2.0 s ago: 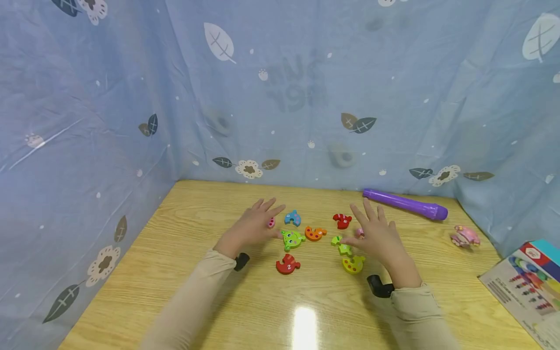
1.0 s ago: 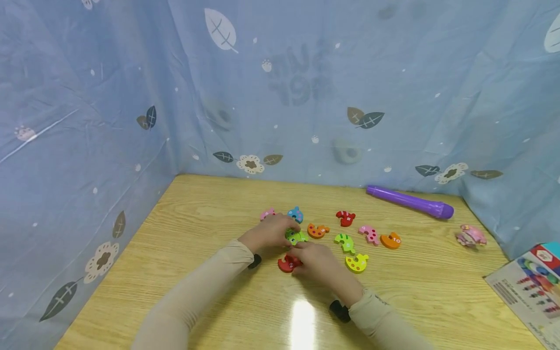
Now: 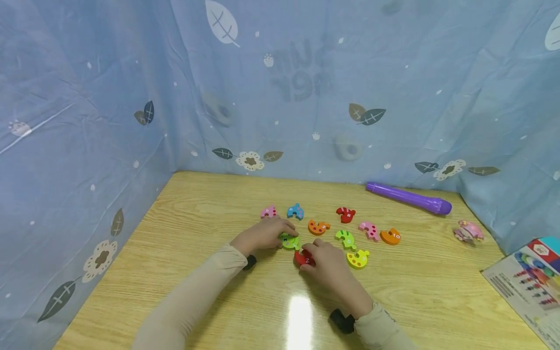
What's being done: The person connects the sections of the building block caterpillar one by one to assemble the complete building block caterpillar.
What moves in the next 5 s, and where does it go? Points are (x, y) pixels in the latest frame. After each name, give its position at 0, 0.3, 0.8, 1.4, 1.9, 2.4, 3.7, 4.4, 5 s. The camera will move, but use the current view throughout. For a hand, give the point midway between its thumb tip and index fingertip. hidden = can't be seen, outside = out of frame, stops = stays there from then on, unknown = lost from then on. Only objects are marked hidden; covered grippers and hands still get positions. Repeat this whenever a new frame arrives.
orange caterpillar block with red dots: (318, 227) (318, 227) (318, 227) (318, 227) (314, 226) (312, 226) (311, 258) stops
right hand: (302, 260) (302, 256) (300, 253) (298, 260) (315, 228) (315, 229) (306, 253) (307, 251) (276, 214)

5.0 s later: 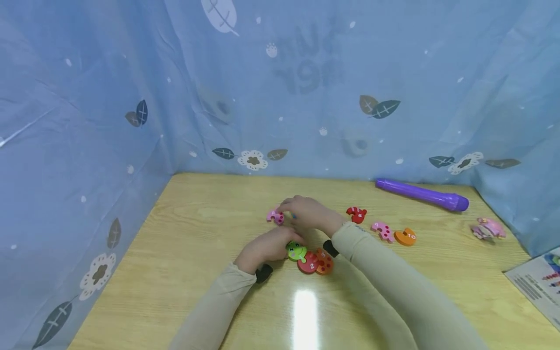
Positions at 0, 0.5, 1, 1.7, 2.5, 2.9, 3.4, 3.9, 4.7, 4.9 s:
pink dotted caterpillar block: (276, 217) (275, 219) (310, 217) (323, 250) stops
green striped caterpillar block: (359, 240) (359, 240) (359, 240) (359, 240) (359, 240) (359, 240) (359, 240) (363, 241) (331, 232) (324, 233)
right hand: (284, 217) (276, 222) (305, 218) (322, 252) (320, 250) (321, 252) (357, 227) (366, 241) (332, 234) (324, 236)

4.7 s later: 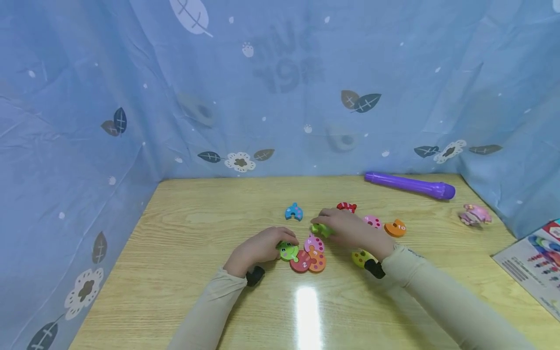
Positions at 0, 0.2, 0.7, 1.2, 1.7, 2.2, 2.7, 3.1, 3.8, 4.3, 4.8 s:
blue caterpillar block: (294, 212) (294, 212) (294, 212) (294, 212) (294, 214) (299, 211) (330, 223) (329, 231) stops
right hand: (322, 232) (314, 234) (312, 237) (312, 222) (292, 216) (298, 214) (329, 226) (326, 234) (325, 234) (334, 233) (364, 252)

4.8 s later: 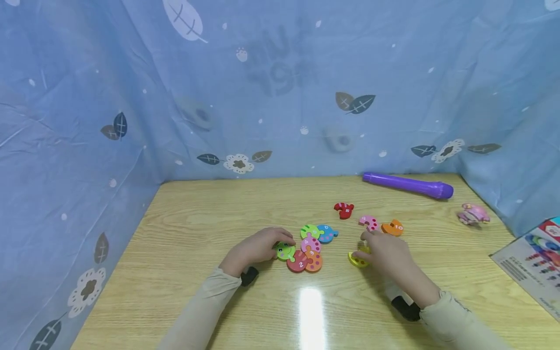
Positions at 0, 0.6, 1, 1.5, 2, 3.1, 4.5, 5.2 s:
yellow dotted caterpillar block: (360, 257) (356, 251) (347, 235) (338, 229) stops
dark red striped caterpillar block: (344, 210) (344, 210) (344, 210) (344, 210) (344, 210) (342, 207) (333, 217) (335, 218)
right hand: (360, 252) (356, 253) (347, 235) (338, 230) (337, 232) (343, 210) (334, 217) (336, 219)

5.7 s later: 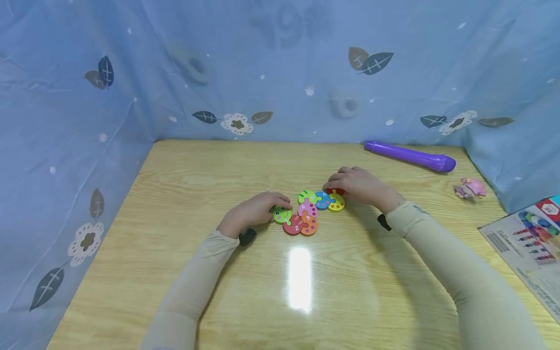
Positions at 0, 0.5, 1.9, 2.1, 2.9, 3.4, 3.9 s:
pink caterpillar block with dark red dots: (368, 192) (368, 192) (354, 180) (347, 176) (336, 180) stops
right hand: (335, 193) (350, 179) (353, 181) (343, 178) (337, 180) (337, 181) (377, 182)

